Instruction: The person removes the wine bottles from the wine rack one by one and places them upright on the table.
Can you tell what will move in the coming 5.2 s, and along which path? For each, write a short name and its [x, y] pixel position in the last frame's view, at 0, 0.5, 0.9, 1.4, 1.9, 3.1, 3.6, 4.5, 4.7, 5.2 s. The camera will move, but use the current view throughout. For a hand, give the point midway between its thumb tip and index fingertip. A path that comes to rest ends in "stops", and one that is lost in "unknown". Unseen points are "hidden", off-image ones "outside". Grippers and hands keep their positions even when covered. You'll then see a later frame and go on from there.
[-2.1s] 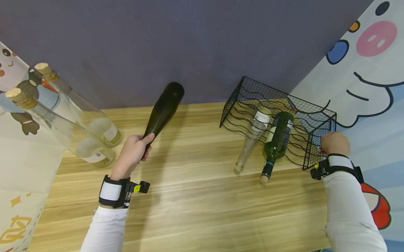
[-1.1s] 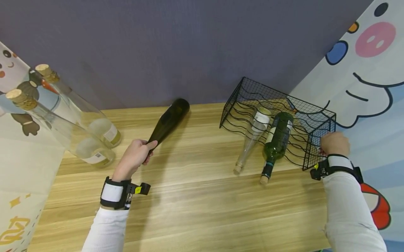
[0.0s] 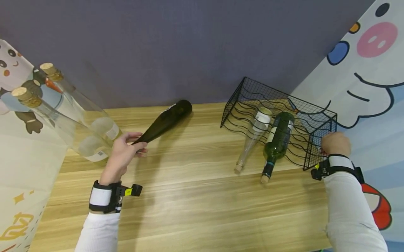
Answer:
tall dark green wine bottle: [163, 122] [158, 118] [158, 120] [160, 125] [159, 123] [163, 126] [160, 129] [161, 138] [162, 139] [165, 141]
left hand: [144, 138] [127, 121] [118, 123] [130, 121] [140, 121] [170, 137] [166, 131] [157, 132] [159, 129] [164, 124]

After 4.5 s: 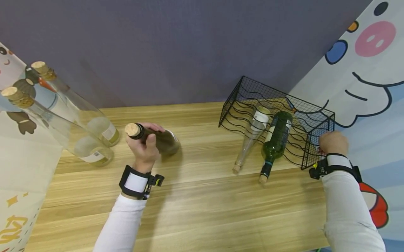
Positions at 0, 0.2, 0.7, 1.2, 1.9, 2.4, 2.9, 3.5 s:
tall dark green wine bottle: [158, 139] [159, 139] [162, 142] [170, 141] [169, 138] [169, 138] [167, 139] [153, 142]
left hand: [154, 133] [156, 129] [161, 124] [173, 119] [178, 125] [175, 125] [172, 127] [157, 129]

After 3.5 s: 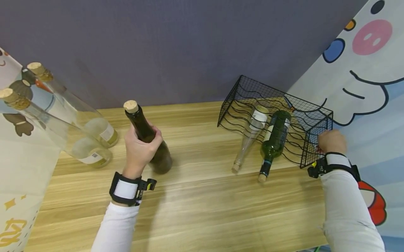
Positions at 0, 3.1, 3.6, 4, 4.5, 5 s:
tall dark green wine bottle: [151, 142] hidden [56, 169] stops

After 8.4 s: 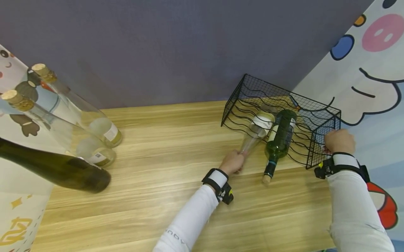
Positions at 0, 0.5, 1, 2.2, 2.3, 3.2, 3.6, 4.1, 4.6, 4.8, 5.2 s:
clear wine bottle with white and gold label: [254, 135] [252, 138] [249, 139] [240, 143] [239, 143] [227, 147] [226, 145] [234, 143] [234, 135] [232, 129] [225, 121]
left hand: [248, 155] [245, 159] [238, 161] [225, 164] [223, 163] [205, 164] [202, 161] [207, 163] [204, 159] [205, 156] [201, 150]

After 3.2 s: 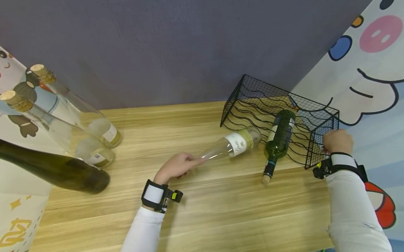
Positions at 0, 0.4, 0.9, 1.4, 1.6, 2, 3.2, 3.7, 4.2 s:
clear wine bottle with white and gold label: [226, 148] [225, 145] [233, 144] [233, 135] [231, 130] [225, 121] [186, 106] [172, 109] [165, 115]
left hand: [204, 164] [201, 162] [206, 163] [203, 159] [204, 156] [200, 151] [168, 139] [158, 138] [156, 141]

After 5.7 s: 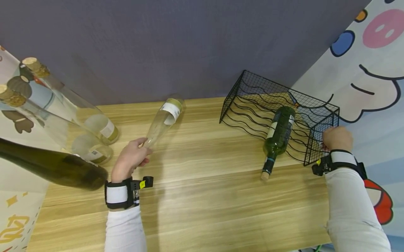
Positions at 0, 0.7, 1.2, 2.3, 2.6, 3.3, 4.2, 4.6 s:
clear wine bottle with white and gold label: [162, 123] [156, 118] [159, 116] [165, 120] [166, 121] [170, 123] [171, 127] [170, 135]
left hand: [150, 144] [138, 131] [138, 126] [152, 123] [172, 126] [181, 132] [170, 128] [167, 127]

